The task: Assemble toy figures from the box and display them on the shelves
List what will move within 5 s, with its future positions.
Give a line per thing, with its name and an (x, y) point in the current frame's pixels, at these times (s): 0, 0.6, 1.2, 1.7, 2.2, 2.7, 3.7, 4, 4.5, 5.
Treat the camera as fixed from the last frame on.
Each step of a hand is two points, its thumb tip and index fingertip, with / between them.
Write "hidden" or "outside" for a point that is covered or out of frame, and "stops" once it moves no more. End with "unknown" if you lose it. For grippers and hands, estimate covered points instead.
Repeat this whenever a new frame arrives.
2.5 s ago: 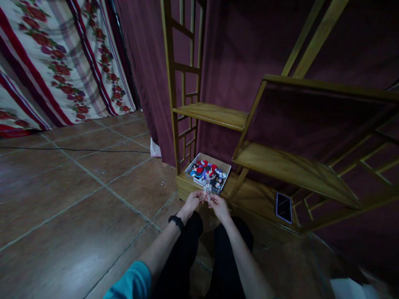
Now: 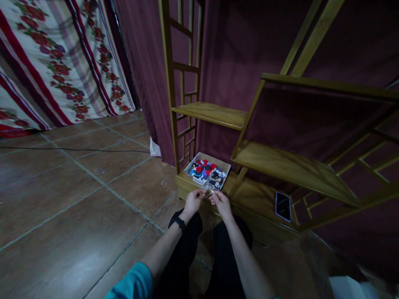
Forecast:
small silver-white toy figure: (208, 188) (208, 187) (207, 187) (208, 188) (211, 187) (209, 187) (207, 188) (205, 189) (208, 197) (212, 195)
left hand: (205, 195)/(206, 193) (204, 196)/(206, 194) (204, 195)/(205, 192) (202, 196)/(203, 192) (201, 200)/(205, 193) (200, 200)/(205, 193) (204, 198)/(203, 197) (202, 198)/(201, 196) (203, 206)/(205, 204) (209, 205)/(210, 203)
right hand: (213, 194)/(210, 193) (214, 194)/(211, 192) (212, 196)/(210, 193) (212, 197)/(210, 193) (214, 195)/(213, 192) (213, 195)/(212, 192) (212, 196)/(211, 194) (210, 199)/(208, 196) (212, 210)/(209, 206) (222, 210)/(214, 204)

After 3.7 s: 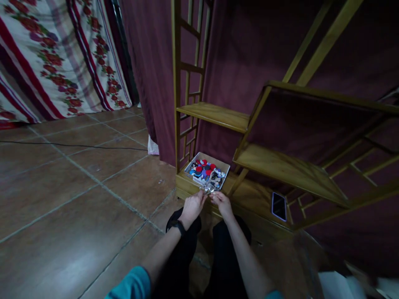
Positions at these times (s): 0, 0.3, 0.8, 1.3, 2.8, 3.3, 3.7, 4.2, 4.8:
small silver-white toy figure: (209, 189) (207, 189) (209, 196) (215, 195) (208, 201) (209, 197) (212, 190) (212, 191) (214, 193)
left hand: (206, 198)/(204, 197) (203, 198)/(202, 196) (205, 205)/(206, 204) (212, 205)/(212, 203) (203, 211)/(204, 207) (204, 207)/(205, 202) (204, 200)/(205, 195) (202, 206)/(206, 198) (205, 207)/(209, 203)
right hand: (213, 196)/(212, 194) (212, 199)/(209, 196) (214, 209)/(210, 205) (225, 210)/(216, 204) (218, 218)/(213, 213) (214, 211)/(211, 207) (215, 201)/(211, 200) (216, 202)/(212, 201) (216, 202)/(214, 203)

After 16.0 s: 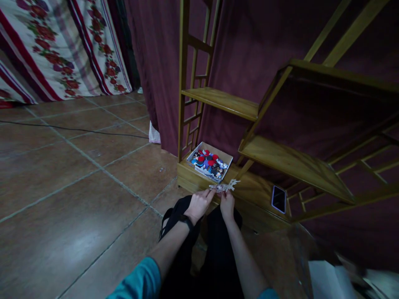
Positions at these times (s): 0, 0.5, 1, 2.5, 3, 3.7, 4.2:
small silver-white toy figure: (224, 187) (225, 189) (227, 193) (215, 180) (214, 183) stops
left hand: (210, 198)/(216, 191) (210, 199)/(216, 193) (211, 200)/(216, 196) (210, 187)/(208, 186) (210, 186)/(209, 187) (213, 187)/(213, 190) (215, 187)/(214, 191)
right hand: (222, 191)/(219, 189) (222, 193)/(220, 192) (223, 195)/(220, 193) (217, 195)/(215, 189) (215, 195)/(211, 192) stops

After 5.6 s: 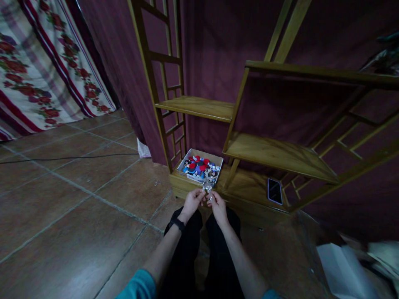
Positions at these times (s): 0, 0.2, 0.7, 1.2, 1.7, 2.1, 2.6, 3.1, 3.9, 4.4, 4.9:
left hand: (207, 194)/(207, 195) (207, 194)/(206, 196) (204, 193)/(204, 194) (205, 195)/(205, 195) (206, 195)/(205, 192) (203, 193)/(203, 192) (202, 194)/(202, 190) stops
right hand: (211, 195)/(207, 193) (211, 194)/(207, 193) (216, 194)/(212, 191) (215, 194)/(212, 192) (214, 194)/(211, 192) (212, 195)/(210, 191) (212, 195)/(208, 192) (211, 196)/(207, 194) (204, 202)/(203, 198) (207, 199)/(205, 202) (210, 196)/(206, 196)

